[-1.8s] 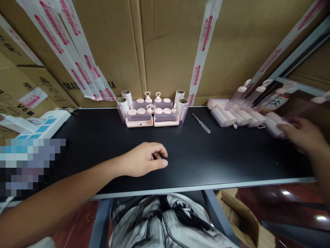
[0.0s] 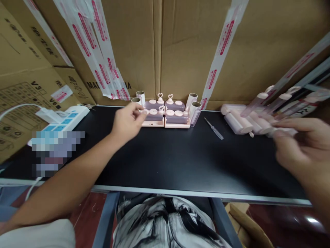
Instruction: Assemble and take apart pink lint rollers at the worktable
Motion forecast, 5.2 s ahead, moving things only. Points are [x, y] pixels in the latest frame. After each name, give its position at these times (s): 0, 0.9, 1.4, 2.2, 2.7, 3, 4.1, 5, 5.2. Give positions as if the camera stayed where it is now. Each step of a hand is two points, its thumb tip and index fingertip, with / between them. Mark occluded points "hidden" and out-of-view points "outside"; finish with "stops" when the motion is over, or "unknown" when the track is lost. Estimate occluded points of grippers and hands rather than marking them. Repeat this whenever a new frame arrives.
translucent purple handle tube: hidden [136, 108] [182, 138] [183, 140] [182, 149] [182, 149] [183, 153] [185, 143] [185, 146]
pink heart-loop handle cap: [161, 111] [161, 111] [161, 111] [177, 129] [177, 144] [176, 145] [177, 148] [177, 140] [177, 145]
left hand: [146, 113]/[143, 112] [142, 106]/[134, 108] [173, 151]/[179, 149] [177, 121]/[170, 128] [179, 137]/[170, 145] [177, 142]/[168, 150] [181, 147]/[169, 157] [142, 118]/[141, 117] [140, 116]/[140, 114]
right hand: [277, 131]/[279, 126] [175, 159]/[171, 149] [183, 137]/[180, 146] [183, 144]/[175, 136] [181, 155]/[172, 146] [180, 154]/[173, 151] [179, 160]/[181, 163] [183, 148]/[177, 141] [183, 149]/[177, 143]

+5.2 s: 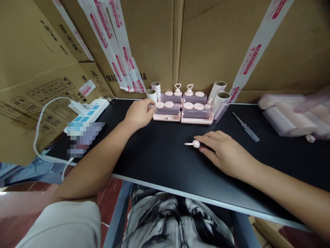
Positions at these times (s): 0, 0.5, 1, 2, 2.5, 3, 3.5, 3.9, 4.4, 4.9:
pink heart-loop handle cap: [194, 144] [193, 144] [193, 151] stops
white adhesive roll: [152, 96] [153, 99] [144, 91] [198, 132] [200, 128] [203, 137] [208, 150] [208, 153] [215, 134] [211, 137]
round pink roller end plug: [160, 105] [160, 105] [160, 105] [160, 105] [179, 112] [191, 122] [205, 128] [205, 130] hidden hidden
round pink roller end plug: [169, 104] [169, 104] [169, 104] [169, 104] [169, 104] [169, 104] [168, 106] [167, 107] [197, 129] [213, 148]
left hand: [155, 109]/[154, 106] [150, 103]/[151, 92] [144, 89]/[139, 89] [162, 109]/[163, 101] [180, 119]/[179, 109] [188, 133]/[193, 121] [176, 119]/[179, 107] [165, 112]/[169, 109] [193, 140]/[198, 131] [202, 156]/[213, 155]
right hand: [201, 148]/[194, 140] [201, 149]/[194, 137] [199, 151]/[194, 136] [204, 142]/[202, 128] [205, 140]/[206, 124] [203, 149]/[204, 125] [202, 161]/[208, 128] [204, 163]/[209, 130] [221, 127]/[213, 121] [222, 132]/[206, 130]

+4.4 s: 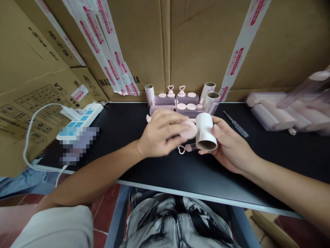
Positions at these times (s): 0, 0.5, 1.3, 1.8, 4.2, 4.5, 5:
white adhesive roll: [205, 132] [201, 135] [214, 145] [211, 140] hidden [218, 145] [212, 136]
round pink roller end plug: [189, 129] [204, 146] [223, 159] [223, 154] hidden hidden hidden
pink roller frame: [161, 120] [161, 120] [161, 120] [163, 122] [200, 145] [198, 141] [193, 137]
left hand: [186, 140]/[190, 131] [195, 154]/[205, 153] [190, 147]/[198, 137] [152, 128]/[150, 123] [196, 180]/[186, 176] [205, 173]/[191, 156] [201, 162]/[188, 147]
right hand: [211, 125]/[205, 120] [212, 130]/[198, 129] [229, 160]/[201, 123] [229, 156]/[203, 119] unknown

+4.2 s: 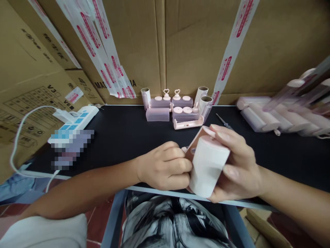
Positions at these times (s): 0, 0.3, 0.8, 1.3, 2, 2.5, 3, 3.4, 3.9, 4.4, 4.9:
white adhesive roll: hidden [210, 146] [204, 138] [202, 143] [203, 148] [200, 145] [202, 144] [212, 141] [201, 139] [201, 145] [202, 162]
pink roller frame: [194, 146] [191, 142] [187, 139] [189, 135] [186, 132] [186, 139] [186, 141] [188, 132] [184, 136] [186, 139] [180, 163]
left hand: [190, 180]/[181, 177] [199, 173]/[185, 157] [195, 163]/[182, 149] [191, 161]/[182, 156] [189, 160]/[182, 157] [184, 162]/[185, 162] [193, 172]/[183, 159] [190, 166]/[180, 154] [194, 169]/[182, 152] [194, 174]/[191, 156] [187, 150]/[184, 128]

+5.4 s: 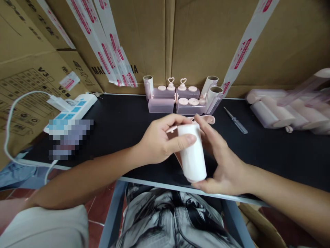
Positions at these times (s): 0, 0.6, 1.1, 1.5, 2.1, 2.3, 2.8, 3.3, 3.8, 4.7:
translucent purple handle tube: hidden [209, 139] [209, 139] [209, 139] [209, 139] [209, 139] [198, 145] [221, 134] [220, 128] [219, 141]
pink heart-loop handle cap: hidden hidden hidden hidden hidden hidden [184, 146] [276, 147] [273, 139] [269, 174]
white adhesive roll: [192, 152] [205, 161] [210, 170] [213, 175] [211, 179] [203, 163] [181, 107] [178, 101] [180, 104] [181, 104]
pink roller frame: [177, 150] [193, 154] [198, 162] [198, 166] [194, 162] [182, 148] [185, 120] [183, 110] [187, 114] [188, 114]
left hand: [199, 141]/[191, 127] [215, 179]/[218, 141] [204, 176]/[209, 152] [208, 176]/[209, 155] [206, 197]/[210, 154] [199, 176]/[196, 142] [168, 121]/[169, 105] [166, 109]/[172, 108] [172, 122]/[178, 109] [174, 117]/[182, 113]
right hand: [194, 182]/[203, 126] [215, 142]/[189, 160] [213, 156]/[198, 175] [211, 152]/[197, 179] [210, 151]/[198, 186] [213, 135]/[185, 159] [196, 150]/[188, 141] [223, 146]/[251, 132] [223, 142]/[244, 128] [219, 159]/[239, 154]

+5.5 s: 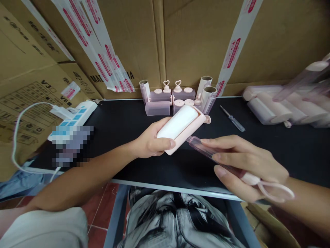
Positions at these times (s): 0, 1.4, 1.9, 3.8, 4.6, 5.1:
translucent purple handle tube: [216, 156] [204, 159] [212, 147] hidden hidden hidden
pink heart-loop handle cap: [266, 187] [246, 174] [255, 173] hidden hidden hidden
white adhesive roll: [177, 124] [167, 142] [175, 121] hidden hidden hidden
pink roller frame: [186, 134] [176, 147] [184, 127] hidden hidden hidden
left hand: [180, 141]/[188, 125] [157, 115]/[157, 100] [159, 107]/[160, 106] [187, 152]/[187, 150] [186, 156]/[187, 151] [173, 131]/[177, 119]
right hand: [216, 168]/[212, 166] [207, 168]/[205, 164] [211, 157]/[212, 158] unknown

